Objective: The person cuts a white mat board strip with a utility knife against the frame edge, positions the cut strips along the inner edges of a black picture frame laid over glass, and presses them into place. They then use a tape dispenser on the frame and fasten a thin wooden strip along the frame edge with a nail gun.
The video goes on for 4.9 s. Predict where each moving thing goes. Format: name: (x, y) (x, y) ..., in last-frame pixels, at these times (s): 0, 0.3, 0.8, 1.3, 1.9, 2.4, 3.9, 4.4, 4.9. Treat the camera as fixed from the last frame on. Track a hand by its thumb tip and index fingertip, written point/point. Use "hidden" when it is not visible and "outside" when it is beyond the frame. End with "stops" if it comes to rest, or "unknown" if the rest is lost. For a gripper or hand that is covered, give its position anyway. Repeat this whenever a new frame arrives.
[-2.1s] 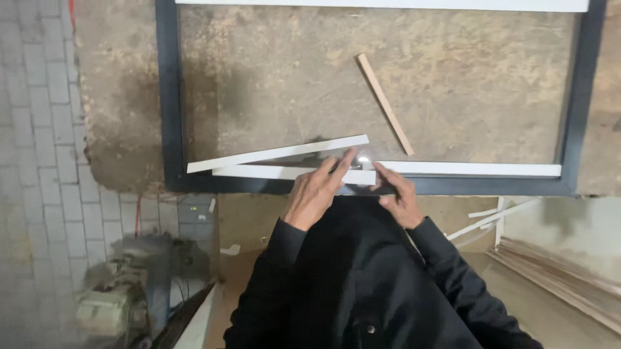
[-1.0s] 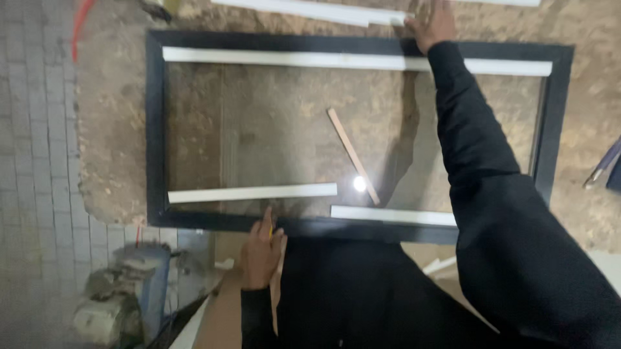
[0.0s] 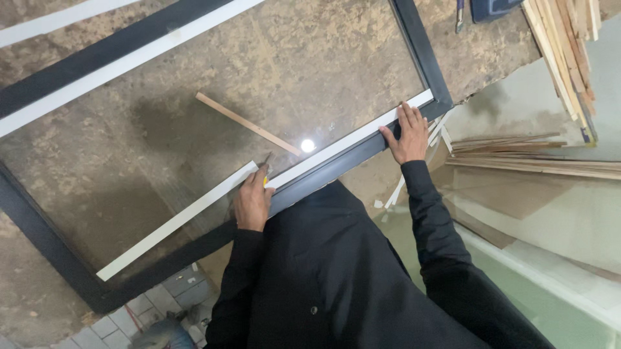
long white mat board strip: (351, 139) (353, 141) (361, 139) (357, 142) (357, 140) (365, 138) (359, 137) (369, 125) (346, 139)
white mat board offcut: (70, 16) (70, 16) (70, 16) (70, 16) (70, 16) (70, 16) (118, 23) outside hidden
yellow utility knife: (266, 179) (259, 186) (268, 187) (264, 185) (262, 189) (264, 190) (33, 83) outside outside
left hand: (273, 190)/(266, 165) (267, 190)/(260, 172) (276, 188)/(268, 181) (275, 185)/(264, 179) (274, 193)/(269, 180) (276, 188)/(269, 185) (64, 73)/(55, 64) (48, 45)/(37, 16) (273, 170)/(276, 159)
right hand: (379, 126)/(400, 102) (378, 129)/(401, 103) (389, 121)/(408, 100) (403, 113)/(405, 100) (379, 136)/(379, 120) (329, 162)/(326, 144) (328, 172)/(330, 149) (353, 145)/(347, 143) (350, 141)/(346, 141)

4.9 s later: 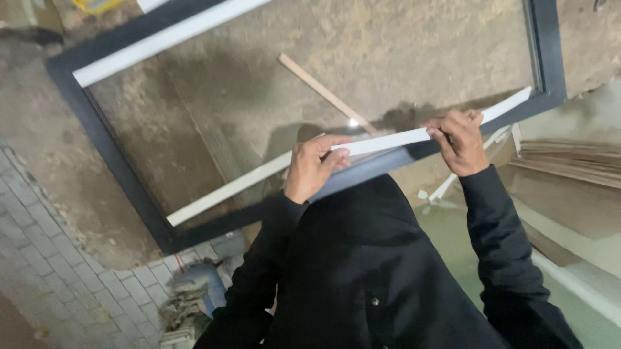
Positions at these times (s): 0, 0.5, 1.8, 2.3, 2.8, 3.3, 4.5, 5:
shorter white mat board strip: (246, 180) (248, 181) (255, 163) (255, 163) (255, 163) (255, 163) (242, 170) (241, 186)
long white mat board strip: (439, 132) (521, 188) (456, 221) (459, 220) (450, 221) (439, 226) (455, 126) (432, 124)
left hand: (347, 150)/(349, 139) (295, 181)/(284, 156) (353, 153)/(334, 79) (346, 181)/(336, 113) (324, 181)/(307, 111) (356, 157)/(365, 96) (311, 173)/(286, 140) (307, 194)/(282, 169)
right hand: (430, 132)/(426, 130) (495, 182)/(504, 187) (444, 217)/(451, 214) (447, 216)/(454, 215) (439, 217)/(446, 215) (429, 226)/(435, 218) (412, 153)/(416, 134) (405, 154)/(411, 126)

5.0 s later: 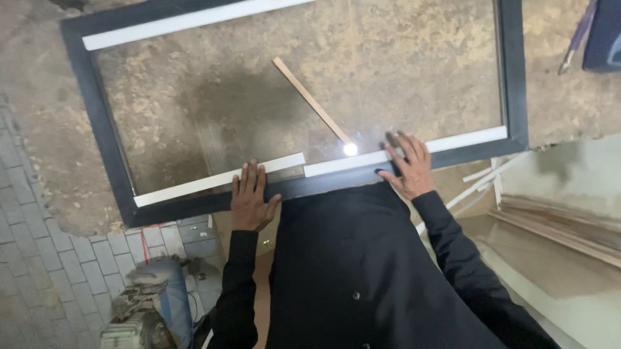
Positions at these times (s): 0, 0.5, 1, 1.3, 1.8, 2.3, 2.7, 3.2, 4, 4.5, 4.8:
shorter white mat board strip: (220, 179) (221, 187) (220, 188) (216, 190) (214, 192) (217, 190) (239, 182) stops
long white mat board strip: (409, 150) (411, 151) (408, 153) (404, 154) (402, 155) (406, 154) (397, 150) stops
left hand: (280, 195)/(261, 166) (276, 200)/(262, 177) (277, 202)/(264, 179) (284, 202)/(267, 180) (291, 201)/(279, 178) (291, 202)/(279, 182) (410, 137)/(416, 111) (602, 61)/(584, 46) (581, 73)/(577, 72) (597, 58)/(589, 13) (599, 74)/(564, 37)
right hand: (380, 173)/(388, 147) (423, 172)/(447, 142) (388, 187)/(400, 152) (335, 197)/(329, 171) (336, 192)/(328, 175) (335, 197)/(329, 177) (564, 111)/outside (587, 61)/outside (578, 76)/(592, 64) (580, 71)/outside (581, 72)/outside

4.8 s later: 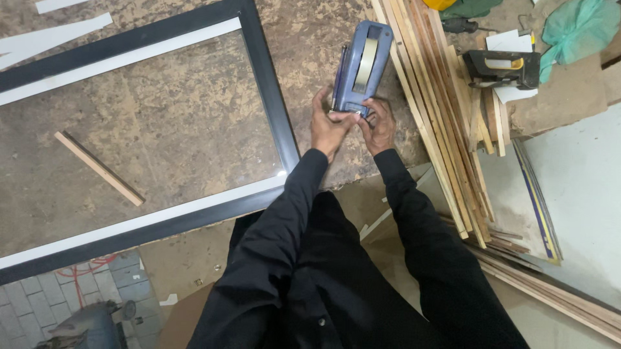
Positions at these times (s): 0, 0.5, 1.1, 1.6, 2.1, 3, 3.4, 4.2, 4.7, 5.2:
left hand: (362, 113)/(331, 82) (360, 112)/(332, 84) (229, 189)/(199, 175) (151, 256)/(113, 284) (137, 244)/(112, 273) (132, 225)/(113, 255) (137, 217)/(125, 243) (133, 218)/(123, 242) (140, 216)/(88, 268) (137, 219)/(91, 270)
right hand: (352, 112)/(368, 87) (354, 113)/(355, 101) (288, 144)/(279, 133) (170, 202)/(122, 217) (175, 196)/(133, 214) (180, 197)/(123, 217) stops

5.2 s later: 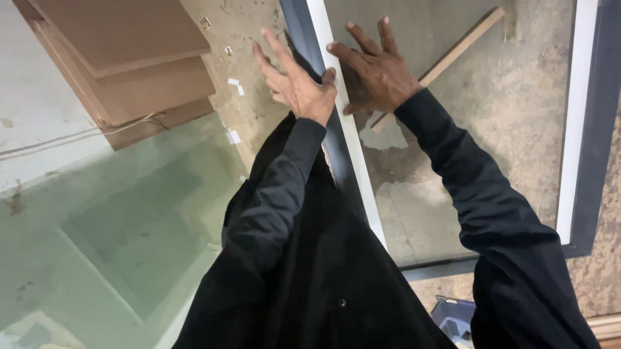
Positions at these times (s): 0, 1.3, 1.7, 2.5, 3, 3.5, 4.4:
left hand: (331, 74)/(263, 35) (324, 77)/(320, 9) (323, 74)/(318, 8) (333, 69)/(406, 28) (338, 86)/outside (327, 78)/(400, 17) (328, 77)/(370, 32)

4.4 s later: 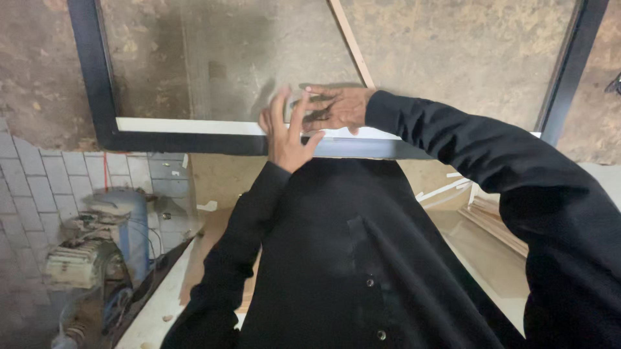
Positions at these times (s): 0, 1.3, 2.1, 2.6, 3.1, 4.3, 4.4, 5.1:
thin wooden stick: (349, 39) (349, 39) outside outside stops
medium white mat board strip: hidden hidden outside outside outside (505, 32) (519, 46) (563, 57)
left hand: (325, 139)/(306, 99) (323, 157)/(323, 139) (317, 157)/(298, 138) (323, 201)/(301, 195) (335, 209)/(315, 201) (509, 89)/(507, 63) (522, 101)/(522, 76) (566, 70)/(568, 37)
right hand: (359, 136)/(300, 127) (348, 135)/(311, 101) outside outside outside (497, 137)/(494, 131) (489, 157)/(486, 150) (519, 139)/(513, 132)

